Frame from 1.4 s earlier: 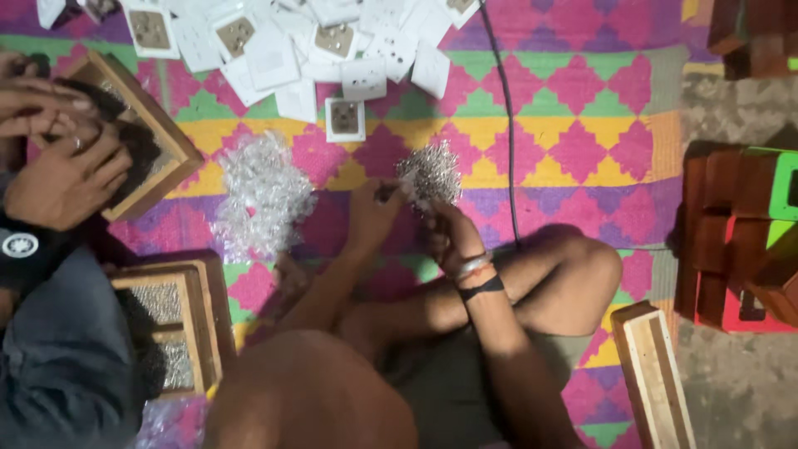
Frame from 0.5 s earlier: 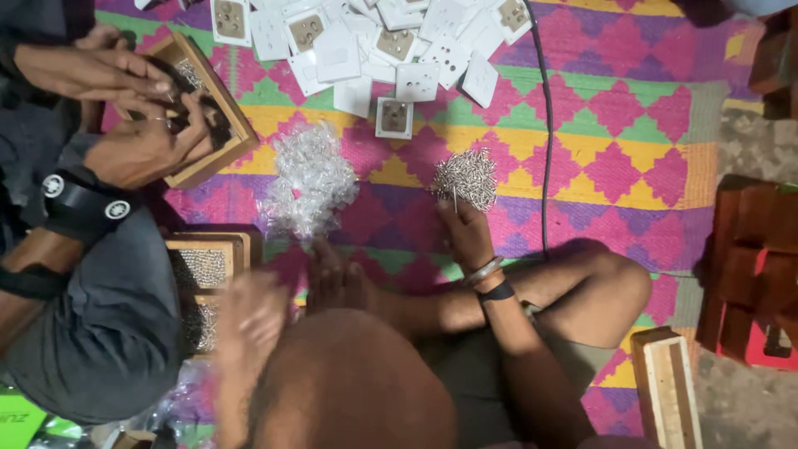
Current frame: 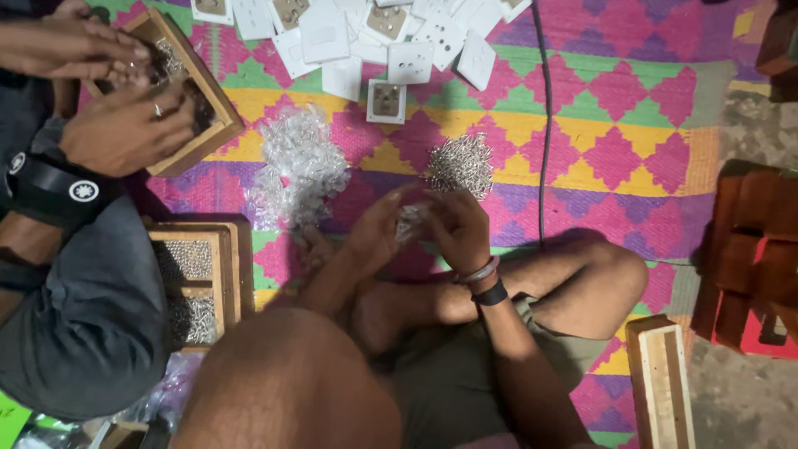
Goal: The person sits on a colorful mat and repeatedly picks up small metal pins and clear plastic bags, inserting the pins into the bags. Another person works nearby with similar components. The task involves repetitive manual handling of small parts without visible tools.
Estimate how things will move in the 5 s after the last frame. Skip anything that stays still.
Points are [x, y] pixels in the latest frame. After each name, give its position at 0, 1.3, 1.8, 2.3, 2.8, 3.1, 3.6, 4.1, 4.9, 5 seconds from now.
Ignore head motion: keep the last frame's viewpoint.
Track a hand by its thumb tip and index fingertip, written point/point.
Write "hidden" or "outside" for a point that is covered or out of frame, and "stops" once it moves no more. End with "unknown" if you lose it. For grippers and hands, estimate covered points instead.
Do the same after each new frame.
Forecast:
thin metal pick: hidden [432, 206] [418, 223] [437, 205] [452, 205] [462, 204] [478, 203] [474, 200] [457, 202] [455, 203]
small clear plastic bag: [410, 221] [402, 214] [407, 219] [420, 213] [435, 205] [452, 202] [442, 204] hidden hidden hidden
left hand: [392, 188]/[418, 179] [408, 202]/[412, 202] [410, 211]/[413, 209] [420, 202]/[425, 202] [431, 189]/[434, 192] [439, 190]/[428, 179] [431, 194]/[432, 186] [239, 88]/[264, 119] [383, 174]/[418, 167] [387, 179]/[416, 168]
right hand: [425, 212]/[430, 196] [426, 214]/[432, 218] [421, 223]/[428, 229] [420, 221]/[420, 222] [445, 215]/[449, 219] [465, 200]/[462, 211] [461, 204]/[456, 209] [453, 207]/[451, 210] [415, 225]/[423, 205] [412, 224]/[418, 212]

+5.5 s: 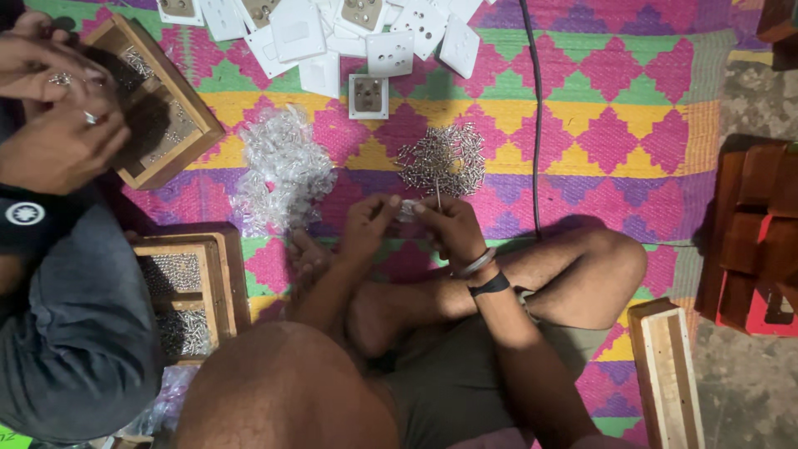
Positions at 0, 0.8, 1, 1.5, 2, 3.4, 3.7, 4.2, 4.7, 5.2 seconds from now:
thin metal pick: [438, 196] [438, 197] [420, 208] [416, 220] [441, 199] hidden [422, 202] [436, 194] [422, 196] [421, 196]
small clear plastic bag: [408, 210] [412, 211] [400, 208] [406, 217] [416, 203] [391, 232] hidden hidden hidden hidden
handful of clear plastic bags: hidden hidden hidden hidden hidden hidden hidden hidden [264, 201] [275, 213]
left hand: [398, 196]/[406, 202] [405, 206]/[408, 205] [397, 198]/[401, 201] [405, 208]/[404, 202] [408, 203]/[412, 202] [382, 238]/[381, 227] [139, 132]/[136, 116] [177, 145]/[180, 124] [261, 195]/[253, 175] [257, 188]/[261, 179]
right hand: [419, 210]/[417, 215] [424, 200]/[426, 214] [423, 213]/[425, 212] [418, 222]/[422, 221] [429, 206]/[433, 215] [400, 227]/[393, 239] [410, 217]/[414, 214] [424, 203]/[430, 199] [412, 205]/[417, 199] [412, 206]/[418, 204]

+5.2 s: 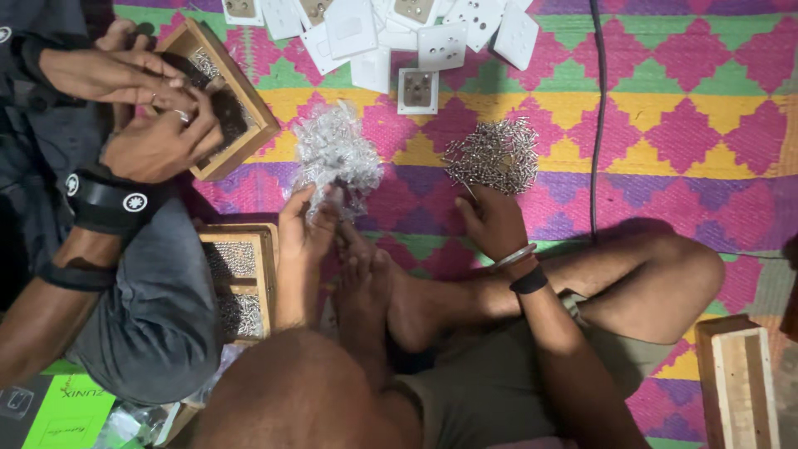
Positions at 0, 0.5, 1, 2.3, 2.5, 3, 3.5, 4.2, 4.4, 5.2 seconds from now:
thin metal pick: [469, 191] [462, 190] hidden [486, 195] [487, 194] [450, 212] [469, 203] [496, 190] [497, 195] [505, 190]
handful of clear plastic bags: [324, 205] [348, 210] [419, 233] [429, 225] [428, 226] [414, 212] [425, 224] hidden hidden [442, 180]
small clear plastic bag: hidden hidden [444, 205] [442, 204] [439, 202] [438, 206] [446, 222] [465, 197] [471, 192] [484, 182]
left hand: [309, 180]/[313, 172] [335, 181]/[353, 172] [431, 208]/[440, 201] [438, 201]/[441, 201] [442, 202]/[442, 199] [438, 200]/[442, 194] [447, 217]/[448, 212] [462, 184]/[463, 186] [471, 176]/[471, 180] [472, 169]/[471, 162]
right hand: [458, 201]/[465, 199] [450, 204]/[453, 198] [458, 199]/[455, 198] [453, 207]/[461, 203] [461, 201]/[466, 192] [454, 220]/[455, 215] [492, 197]/[493, 195] [468, 203]/[470, 208] [476, 202]/[482, 202] [505, 185]/[499, 203]

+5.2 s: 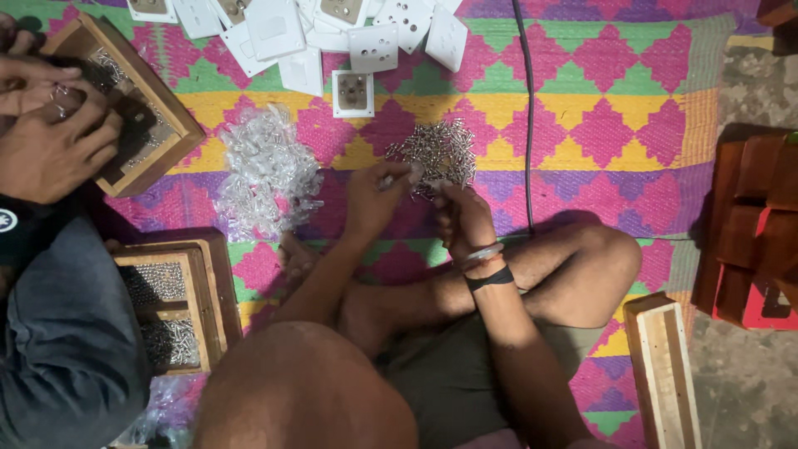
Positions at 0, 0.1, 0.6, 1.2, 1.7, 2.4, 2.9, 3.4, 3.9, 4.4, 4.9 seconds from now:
thin metal pick: [448, 189] [449, 188] [453, 185] [434, 188] [436, 191] [427, 193] [420, 194] [402, 210] [402, 213] [423, 201] [404, 216]
handful of clear plastic bags: [385, 182] [384, 183] [388, 194] [384, 206] [381, 217] [382, 232] [370, 217] [366, 216] [369, 220] [374, 212] hidden
left hand: [414, 169]/[413, 163] [411, 171]/[409, 164] [411, 189]/[412, 185] [154, 172]/[145, 155] [370, 184]/[392, 181] [358, 187]/[399, 184] [395, 209]/[397, 206] [391, 206]/[394, 196] [392, 210]/[396, 197] [396, 204]/[401, 202] [378, 184]/[382, 188]
right hand: [447, 184]/[443, 202] [448, 183]/[444, 199] [431, 191]/[431, 196] [416, 192]/[410, 202] [414, 196]/[413, 197] [393, 217]/[392, 202] [408, 204]/[410, 210] [405, 217]/[415, 228] [404, 218]/[413, 224] [411, 207]/[412, 210] [406, 216]/[413, 217]

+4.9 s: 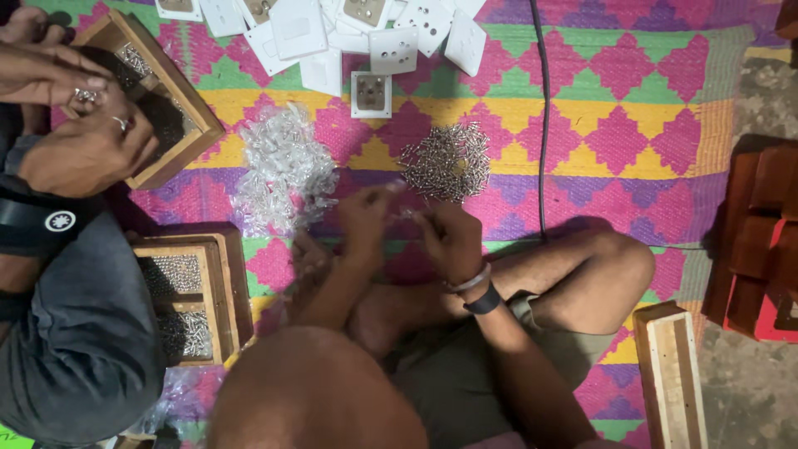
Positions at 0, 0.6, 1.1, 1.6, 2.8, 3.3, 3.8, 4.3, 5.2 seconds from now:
thin metal pick: [416, 217] [463, 186] [442, 194] [441, 193] [433, 198] [427, 197] [402, 217] [410, 219] [430, 202]
handful of clear plastic bags: hidden hidden hidden [359, 237] [376, 220] [374, 215] [369, 214] hidden hidden
small clear plastic bag: [404, 215] [439, 190] hidden hidden hidden hidden hidden hidden hidden
small clear plastic bag: hidden hidden hidden hidden [406, 219] [401, 211] [393, 207] [403, 218] [408, 210]
left hand: [391, 184]/[394, 189] [400, 193]/[408, 185] [318, 202]/[324, 188] [315, 156]/[334, 141] [401, 211]/[400, 214] [400, 205]/[404, 202] [394, 203]/[396, 202] [397, 212]/[399, 207] [402, 202]/[404, 204]
right hand: [419, 217]/[425, 218] [448, 191]/[444, 206] [426, 205]/[425, 213] [420, 199]/[420, 199] [413, 220]/[414, 209] [427, 203]/[427, 206] [410, 223]/[421, 231] [415, 223]/[424, 228] [410, 218]/[414, 220]

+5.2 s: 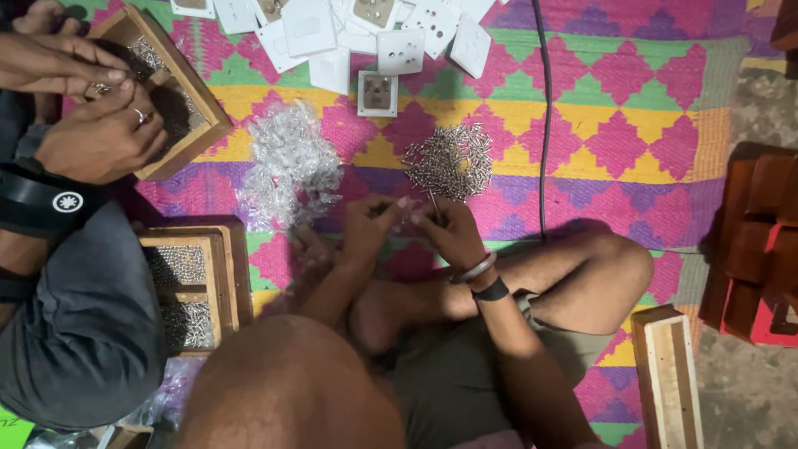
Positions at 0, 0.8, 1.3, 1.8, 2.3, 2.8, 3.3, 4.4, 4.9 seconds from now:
thin metal pick: [434, 202] [470, 187] [447, 196] [446, 194] [432, 208] [449, 202] [443, 198] [410, 218] hidden
small clear plastic bag: [411, 210] [446, 196] [363, 231] hidden hidden hidden hidden hidden hidden
left hand: [406, 201]/[407, 203] [403, 188]/[402, 180] [355, 201]/[355, 181] [363, 166]/[383, 156] [371, 179]/[397, 172] [403, 206]/[413, 209] [407, 214]/[410, 210] [400, 206]/[403, 200] [401, 216]/[403, 210]
right hand: [414, 218]/[417, 219] [460, 187]/[457, 203] [433, 202]/[423, 211] [425, 194]/[424, 206] [408, 224]/[406, 226] [420, 223]/[423, 214] [420, 214]/[418, 216] [415, 222]/[426, 234] [449, 201]/[454, 206]

